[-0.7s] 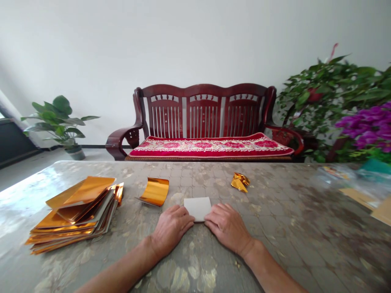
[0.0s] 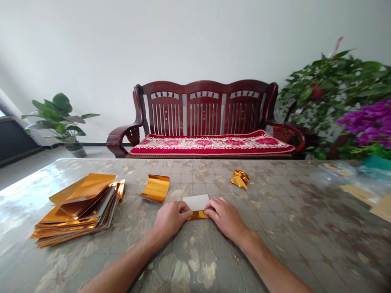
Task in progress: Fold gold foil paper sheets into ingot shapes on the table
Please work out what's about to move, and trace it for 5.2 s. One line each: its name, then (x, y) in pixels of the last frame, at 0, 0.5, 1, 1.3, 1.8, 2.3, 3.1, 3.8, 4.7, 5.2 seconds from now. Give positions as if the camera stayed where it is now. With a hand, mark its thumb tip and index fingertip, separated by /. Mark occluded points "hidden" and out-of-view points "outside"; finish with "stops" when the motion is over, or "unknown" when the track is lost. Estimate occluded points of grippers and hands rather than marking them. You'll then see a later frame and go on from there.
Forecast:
gold foil paper sheet with white back: (197, 207) (197, 207) (197, 206) (196, 206) (197, 206) (197, 206) (198, 206) (199, 205) (204, 215) (202, 212)
left hand: (189, 212)/(187, 218) (189, 211)/(187, 215) (190, 210)/(187, 214) (190, 211)/(187, 214) (190, 210)/(191, 206) (192, 224)/(199, 216) (185, 228)/(192, 222) (194, 214)/(195, 214) (197, 223)/(198, 223) (198, 221)/(201, 220)
right hand: (206, 210)/(207, 212) (205, 208)/(206, 211) (206, 210)/(206, 210) (205, 210)/(206, 208) (206, 209)/(205, 208) (208, 208)/(206, 203) (215, 209)/(214, 200) (213, 203)/(208, 204) (211, 212)/(209, 212) (210, 216)/(207, 217)

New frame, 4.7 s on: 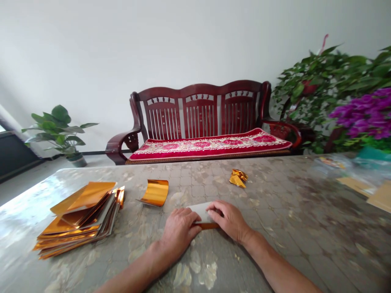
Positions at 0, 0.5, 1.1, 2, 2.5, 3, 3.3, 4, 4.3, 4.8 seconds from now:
right hand: (210, 212)/(208, 213) (210, 216)/(207, 218) (213, 220)/(209, 219) (213, 210)/(212, 203) (212, 208)/(206, 204) (209, 216)/(200, 216) (207, 219)/(201, 221) (211, 221)/(200, 223) (219, 225)/(202, 225) (214, 220)/(204, 220)

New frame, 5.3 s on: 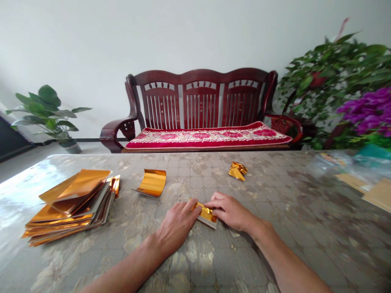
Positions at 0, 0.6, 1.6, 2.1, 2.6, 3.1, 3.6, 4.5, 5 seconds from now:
left hand: (193, 216)/(202, 210) (185, 223)/(196, 211) (189, 217)/(190, 213) (188, 216)/(189, 214) (192, 215)/(191, 217) (188, 212)/(195, 210) (191, 213)/(195, 210) (190, 215)/(194, 206) (188, 213)/(196, 201)
right hand: (214, 211)/(201, 210) (212, 210)/(196, 205) (203, 213)/(191, 202) (206, 213)/(192, 205) (205, 215)/(191, 211) (206, 215)/(196, 214) (210, 216)/(203, 220) (229, 216)/(224, 223) (207, 226)/(199, 211)

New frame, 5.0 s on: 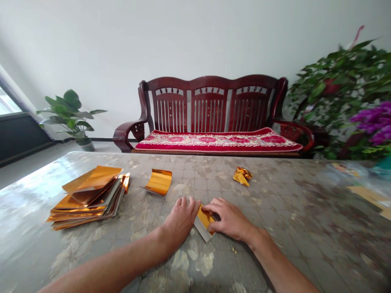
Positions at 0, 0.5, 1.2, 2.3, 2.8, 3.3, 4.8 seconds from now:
gold foil paper sheet with white back: (203, 221) (201, 208) (201, 202) (199, 199) stops
left hand: (191, 213)/(199, 202) (199, 225)/(201, 225) (199, 219)/(199, 218) (197, 211)/(195, 215) (196, 212)/(194, 215) (197, 212)/(197, 214) (195, 207)/(196, 212)
right hand: (209, 228)/(202, 212) (205, 217)/(202, 205) (209, 216)/(202, 209) (205, 213)/(201, 212) (203, 210)/(205, 215) (201, 207)/(203, 211) (203, 204)/(203, 209)

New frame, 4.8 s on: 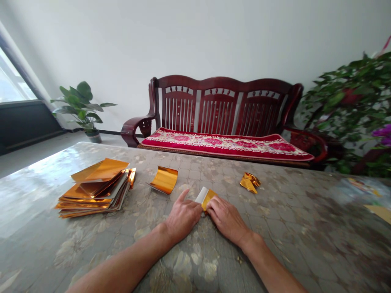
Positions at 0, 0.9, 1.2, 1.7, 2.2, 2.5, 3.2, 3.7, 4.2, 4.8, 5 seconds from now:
left hand: (200, 209)/(200, 215) (199, 216)/(203, 216) (198, 213)/(201, 217) (193, 221)/(202, 218) (193, 220)/(201, 219) (195, 220)/(200, 218) (196, 212)/(195, 217) (191, 211)/(197, 215) (191, 214)/(198, 218) (196, 208)/(194, 214) (195, 205)/(193, 212)

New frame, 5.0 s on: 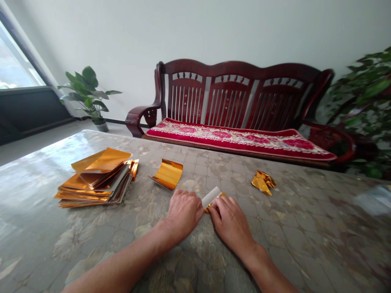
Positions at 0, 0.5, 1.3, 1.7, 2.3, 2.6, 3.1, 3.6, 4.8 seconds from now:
gold foil paper sheet with white back: (210, 199) (211, 199) (211, 200) (210, 201) (212, 203) (214, 202) (209, 208) (212, 212) (213, 216)
left hand: (201, 204)/(198, 211) (201, 204)/(198, 208) (207, 217)/(207, 216) (203, 221)/(204, 220) (202, 225)/(203, 225) (208, 219)/(206, 222) (209, 220)/(213, 214) (211, 227)/(213, 217) (215, 232)/(214, 224)
right hand: (214, 205)/(214, 213) (214, 205)/(215, 213) (214, 205)/(216, 210) (213, 208)/(216, 210) (228, 210)/(220, 205) (227, 203)/(226, 198) (220, 206)/(220, 202) (223, 210)/(218, 213) (219, 201)/(214, 200)

